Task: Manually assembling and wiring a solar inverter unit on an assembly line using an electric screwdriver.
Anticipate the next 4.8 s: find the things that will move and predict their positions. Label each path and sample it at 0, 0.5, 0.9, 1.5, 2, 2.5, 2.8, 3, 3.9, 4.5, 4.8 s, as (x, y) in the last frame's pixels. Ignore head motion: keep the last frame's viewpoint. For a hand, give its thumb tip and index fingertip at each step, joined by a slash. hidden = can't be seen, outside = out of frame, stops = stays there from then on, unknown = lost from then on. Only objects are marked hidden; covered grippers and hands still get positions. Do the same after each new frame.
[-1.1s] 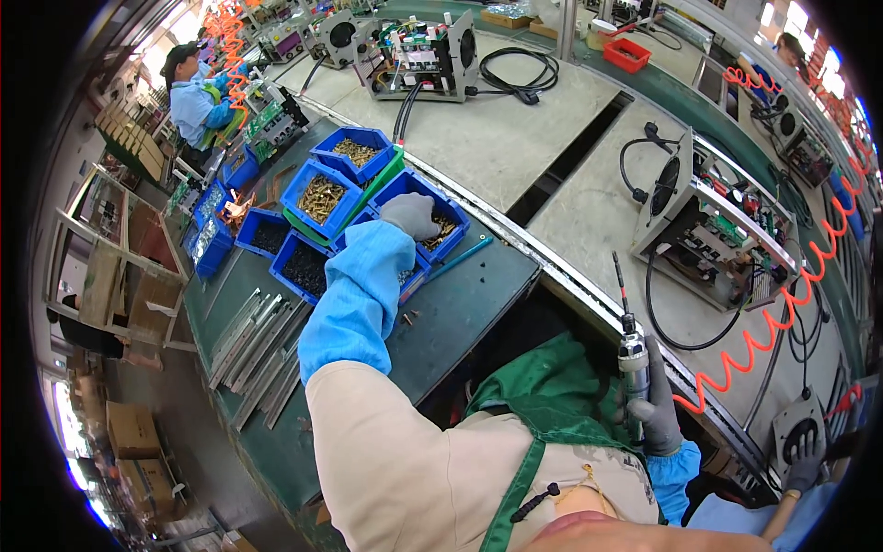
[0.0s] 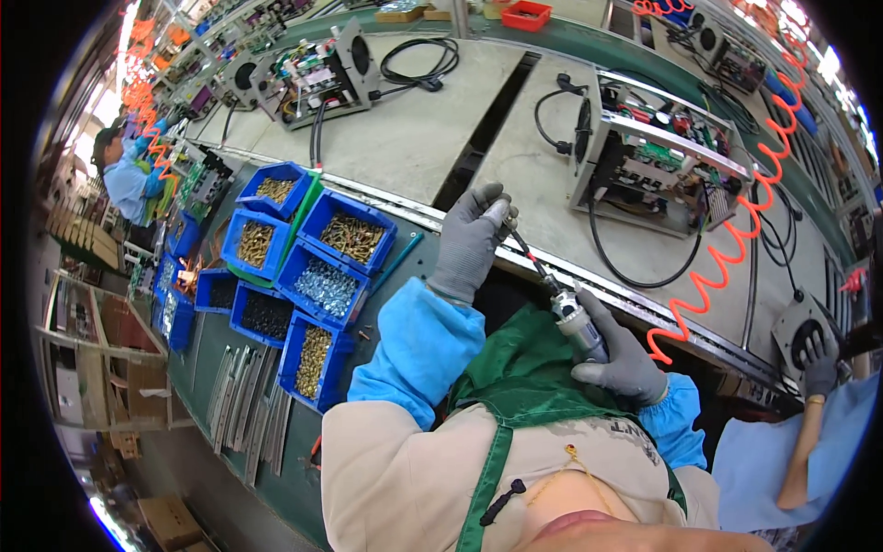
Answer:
silver powered screwdriver: (575, 323) (583, 324) (585, 323) (583, 317) (595, 318) (651, 293) (652, 283) (656, 283) (645, 272) stops
small brass screw: (509, 226) (516, 217) (523, 216) (516, 200) (537, 188) (641, 150) (642, 148) (644, 141) hidden hidden hidden
left hand: (499, 202)/(496, 186) (509, 202)/(498, 182) (512, 204)/(503, 183) (342, 271)/(337, 275) (326, 282)/(317, 278) (373, 216)/(378, 206) (567, 111)/(575, 106) (624, 105)/(628, 101) (627, 131)/(624, 128) stops
right hand: (579, 376)/(583, 291) (586, 376)/(586, 296) (585, 374)/(587, 294) (594, 365)/(592, 283) (594, 370)/(599, 285) (644, 335)/(665, 269) (639, 318)/(665, 255) (663, 316)/(662, 252) (635, 307)/(656, 250) stops

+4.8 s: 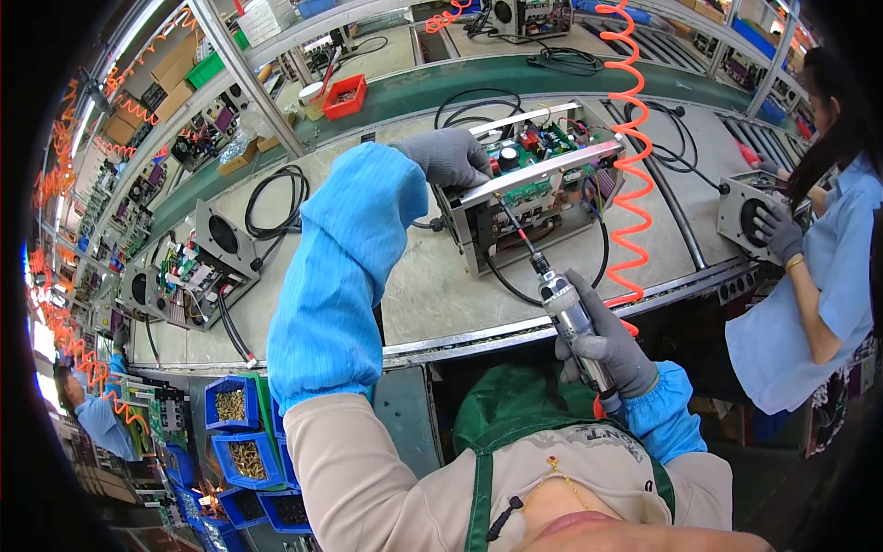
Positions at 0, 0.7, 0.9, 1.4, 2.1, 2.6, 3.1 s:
left hand: (487, 187)/(484, 181) (478, 190)/(487, 185) (480, 209)/(486, 190) (479, 194)/(483, 180) (485, 190)/(494, 176) (496, 191)/(506, 169) (459, 220)/(469, 180)

